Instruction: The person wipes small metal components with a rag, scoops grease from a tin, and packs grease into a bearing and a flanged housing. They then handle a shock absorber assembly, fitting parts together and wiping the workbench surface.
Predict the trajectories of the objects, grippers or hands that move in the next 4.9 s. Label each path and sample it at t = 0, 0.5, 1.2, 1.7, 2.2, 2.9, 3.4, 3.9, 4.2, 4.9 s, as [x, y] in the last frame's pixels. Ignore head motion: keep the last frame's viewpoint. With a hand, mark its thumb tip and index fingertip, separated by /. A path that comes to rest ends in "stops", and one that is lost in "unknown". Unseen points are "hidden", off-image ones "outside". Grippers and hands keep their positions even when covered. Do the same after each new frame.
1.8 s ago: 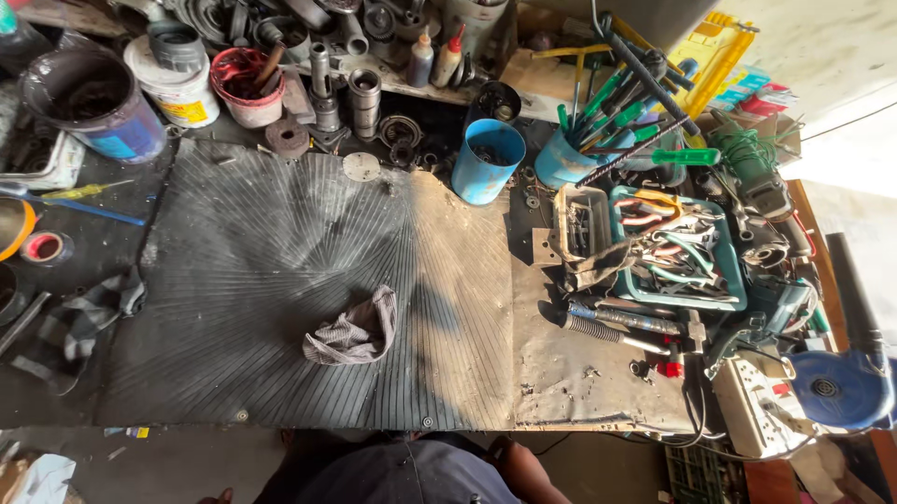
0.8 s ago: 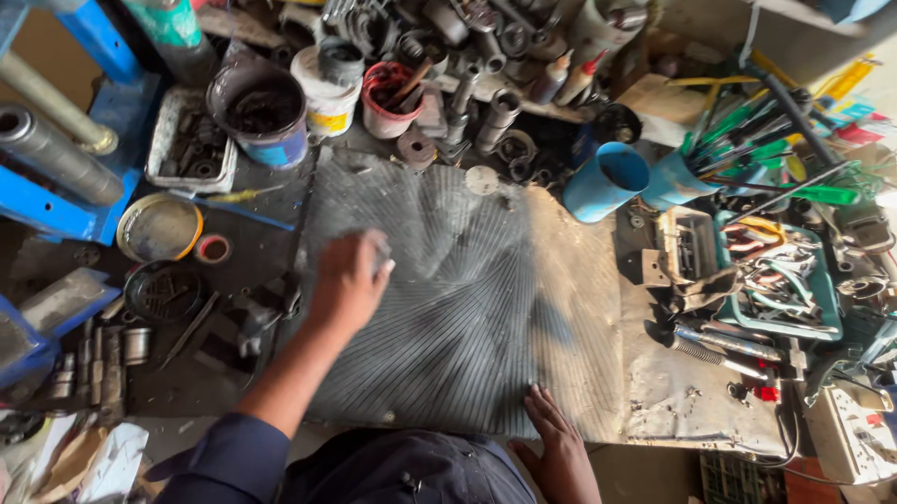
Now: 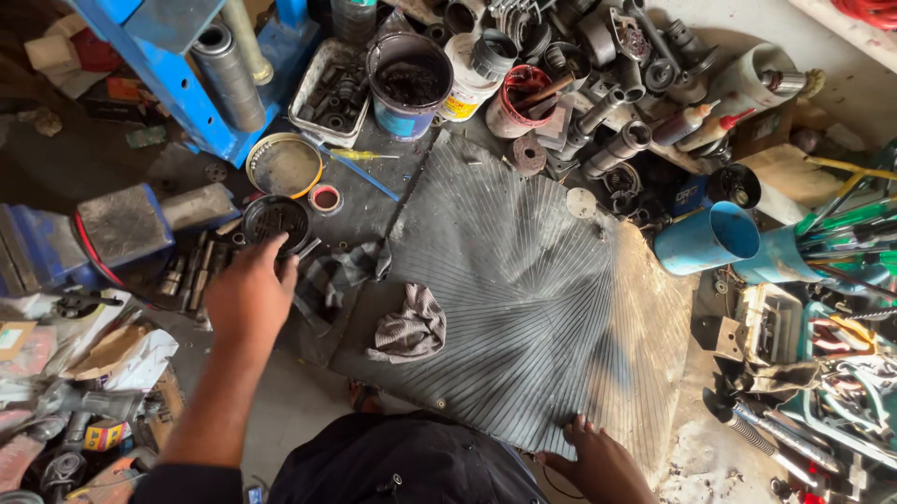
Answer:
round black vented cup: [276, 224] [465, 305] [612, 399] [699, 472] [693, 480] [715, 469] [724, 444] [758, 436] [733, 347] [711, 268]
left hand: [296, 254]/[286, 235] [438, 346]/[455, 335] [571, 355]/[601, 367] [602, 389]/[601, 375] [779, 309]/[776, 305] [670, 411]/[673, 405] [588, 407]/[593, 396] [570, 420]/[574, 408] [563, 428]/[565, 416] [504, 419]/[506, 405]
right hand: [541, 462]/[573, 439] [548, 432]/[580, 395] [641, 438]/[668, 389] [734, 498]/[700, 452] outside/[687, 465] [743, 496]/[703, 451] [676, 468]/[712, 448] [756, 438]/[751, 412] [747, 354]/[738, 350] [725, 270]/[744, 288]

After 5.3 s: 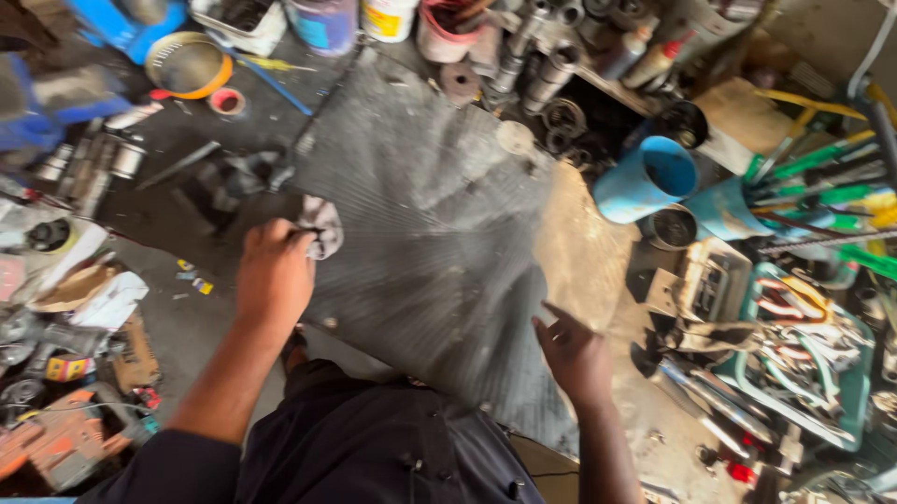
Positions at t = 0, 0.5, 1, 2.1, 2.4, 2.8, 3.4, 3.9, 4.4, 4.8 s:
pinkish-grey striped rag: [311, 227] [270, 197] stops
thin metal tweezers: [179, 165] [197, 156] hidden [149, 177] [112, 182] [114, 210] [125, 194] [135, 180] [149, 176] [184, 118]
short silver socket: [126, 160] [126, 160] [126, 160] [126, 160] [126, 160] [126, 160] [126, 160] [126, 160] [125, 152] [162, 102]
thick steel punches: [92, 174] [92, 174] [92, 174] [92, 174] [92, 174] [92, 174] [199, 101] [230, 10] stops
slim steel punches and bits: [64, 154] [64, 154] [64, 154] [70, 160] [73, 172] [77, 187] [110, 169] [149, 176] [127, 209] [149, 91]
left hand: [316, 255]/[314, 232] [190, 181]/[186, 161] [182, 186]/[190, 168] [46, 185]/[27, 133] [46, 190]/[47, 148] [49, 210]/[69, 164] [105, 196]/[57, 145] [121, 207]/[86, 178] [81, 214]/[91, 196] [87, 83]/[90, 62]
right hand: [539, 324]/[550, 311] [360, 299]/[365, 273] [271, 227]/[252, 241] [107, 191]/[141, 158] [72, 175]/[112, 165] [58, 223]/[137, 225] [164, 100]/[189, 135] [99, 209]/[151, 152] [131, 184]/[151, 157] [136, 192]/[144, 174]

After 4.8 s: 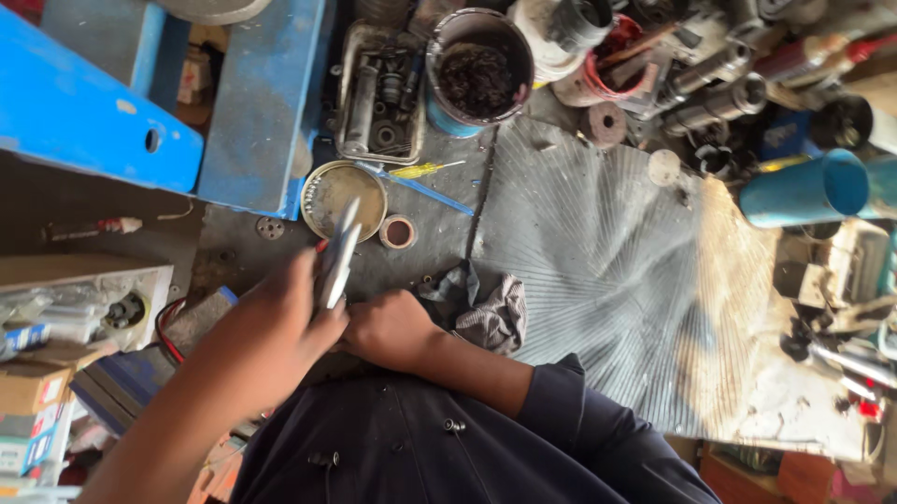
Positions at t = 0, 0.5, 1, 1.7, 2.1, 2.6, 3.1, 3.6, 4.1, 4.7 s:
dark checked cloth: [448, 291] [448, 291] [448, 291] [448, 291] [448, 291] [448, 291] [448, 291] [448, 291] [431, 339] [377, 312]
red utility knife: [321, 247] [321, 247] [321, 247] [321, 247] [332, 247] [365, 260] [334, 283] [337, 283] [371, 287] [565, 337]
small white tube: [324, 270] [324, 270] [324, 270] [324, 270] [325, 286] [326, 306] [328, 328] [328, 332] stops
thin metal tweezers: [374, 267] [393, 177] [413, 81] [389, 104] stops
short silver socket: [357, 264] [378, 184] [399, 100] [370, 80] stops
slim steel punches and bits: [338, 255] [371, 60] [373, 114] [373, 114] [373, 114] [373, 114] [373, 114] hidden hidden hidden
left hand: [342, 311]/[311, 271] [379, 91]/[370, 50] [356, 332]/[361, 294] [365, 331]/[332, 284] [380, 296]/[347, 273] [372, 326]/[342, 292] [328, 348]/[326, 323] [353, 347]/[346, 335] [413, 346]/[416, 342] [377, 331]/[376, 320]
right hand: [344, 345]/[342, 323] [364, 310]/[386, 299] [402, 97]/[415, 134] [379, 205]/[387, 189] [389, 231]/[376, 220] [391, 225]/[387, 212] [388, 285]/[371, 267] [377, 271]/[374, 261] [413, 286]/[415, 273] [561, 367]/[567, 364]

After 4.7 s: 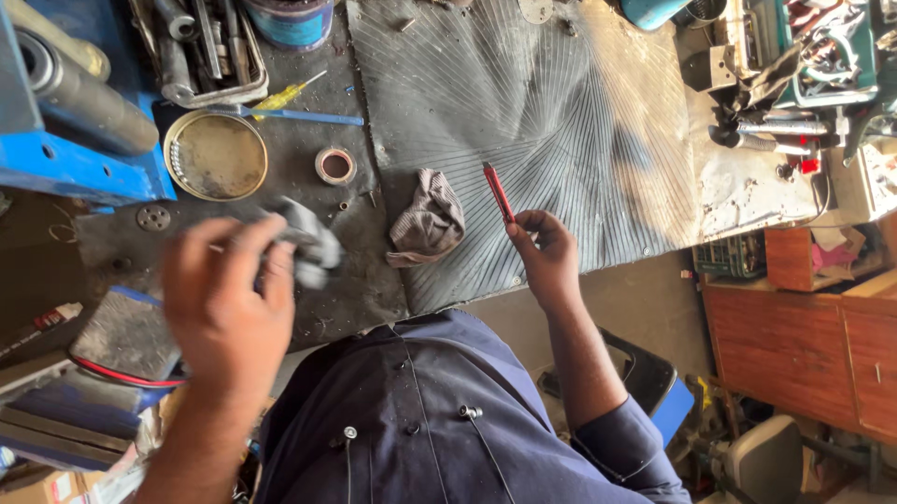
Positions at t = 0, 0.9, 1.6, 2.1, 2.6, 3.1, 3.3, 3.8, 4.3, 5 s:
pinkish-grey striped rag: [428, 220] [626, 162] [511, 127] [511, 127] [502, 136] [497, 124] [507, 149] [457, 254] [427, 257] [427, 257]
dark checked cloth: [297, 241] [217, 195] stops
red utility knife: [499, 195] hidden [568, 139] [577, 130] [789, 16] [748, 24] stops
small screw: [371, 199] [371, 199] [371, 199] [371, 199] [371, 199] [371, 199] [371, 199] [371, 199] [367, 192] [403, 260]
left hand: [284, 242]/[272, 227] [590, 194]/[604, 175] [587, 158]/[572, 134] [583, 136]/[582, 128] [531, 188]/[530, 149] [530, 177]/[530, 141] [511, 187]/[515, 175] [464, 294]/[465, 270] [296, 245]/[284, 239] [400, 268]/[384, 230]
right hand: [509, 227]/[515, 222] [610, 188]/[608, 167] [599, 166]/[582, 165] [592, 169]/[570, 162] [785, 62]/[796, 27] [642, 97]/[660, 73] [588, 141]/[595, 116] [423, 203]/[417, 186] [368, 207]/[364, 182] [421, 263]/[417, 237]

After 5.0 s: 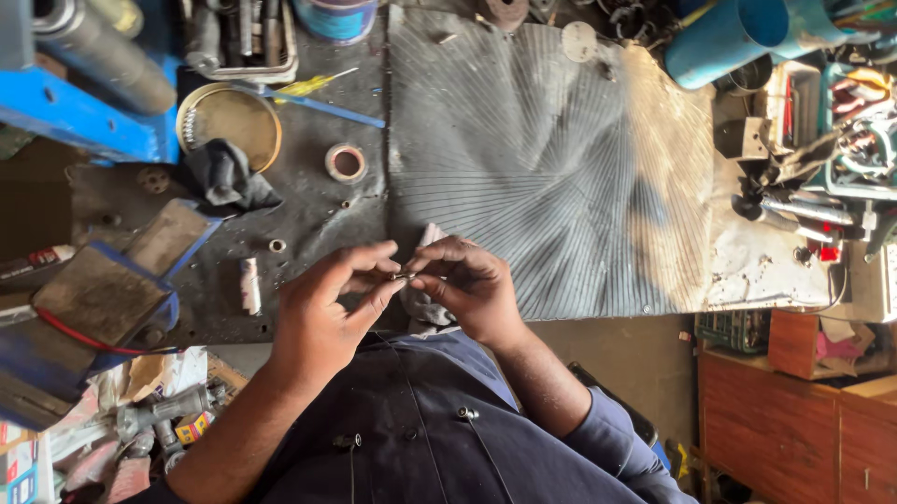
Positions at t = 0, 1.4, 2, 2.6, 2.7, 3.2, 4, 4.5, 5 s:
pinkish-grey striped rag: [428, 287] [428, 287] [428, 287] [428, 287] [428, 287] [428, 287] [441, 253] [450, 251] [428, 253]
small screw: [402, 276] [604, 273] [568, 234] outside outside hidden hidden hidden hidden
small metal spring: hidden hidden hidden hidden hidden outside [626, 168] [572, 157] [578, 156]
left hand: [397, 284]/[388, 243] [620, 290]/[641, 245] [599, 239]/[582, 196] [538, 225]/[542, 210] [535, 223]/[539, 209] [518, 230]/[523, 217] [469, 291]/[475, 264] [494, 269]/[479, 244] [274, 295]/[257, 288]
right hand: [420, 282]/[421, 255] [598, 283]/[618, 261] [583, 237]/[588, 212] outside outside outside [628, 171]/[622, 165] [576, 166]/[578, 139] [433, 309]/[418, 263]

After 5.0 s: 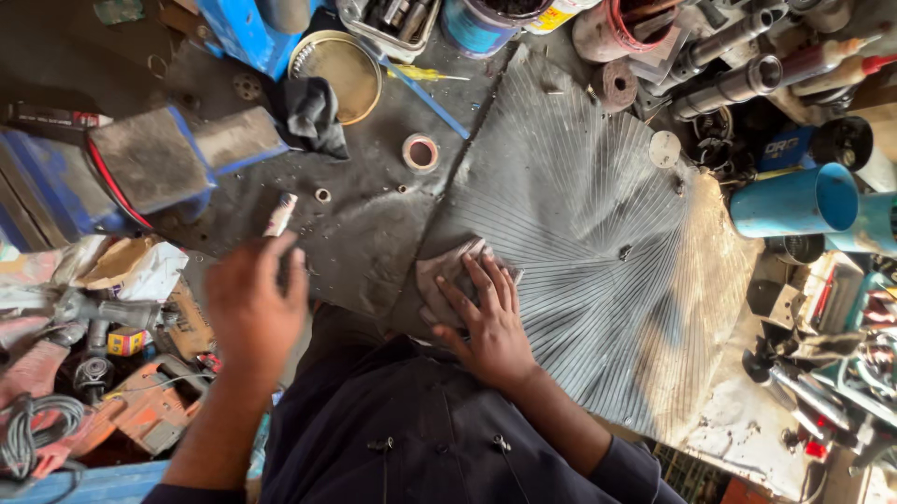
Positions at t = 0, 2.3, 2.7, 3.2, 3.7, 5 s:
pinkish-grey striped rag: [455, 280] [620, 363] [533, 323] [309, 274] [272, 283] [388, 191]
dark checked cloth: [311, 116] [311, 116] [311, 116] [311, 116] [306, 134] [251, 102]
tape roll with red core: [421, 153] [421, 153] [421, 153] [421, 153] [421, 153] [501, 226]
left hand: [300, 251]/[289, 236] outside [546, 339]/[576, 296] [317, 283]/[315, 263] [275, 290]/[269, 267] [422, 220]/[437, 194]
right hand: [436, 334]/[444, 284] [686, 359]/[653, 327] [603, 316]/[525, 297] [334, 253]/[365, 246] [292, 110]/[295, 85] [512, 239]/[510, 223]

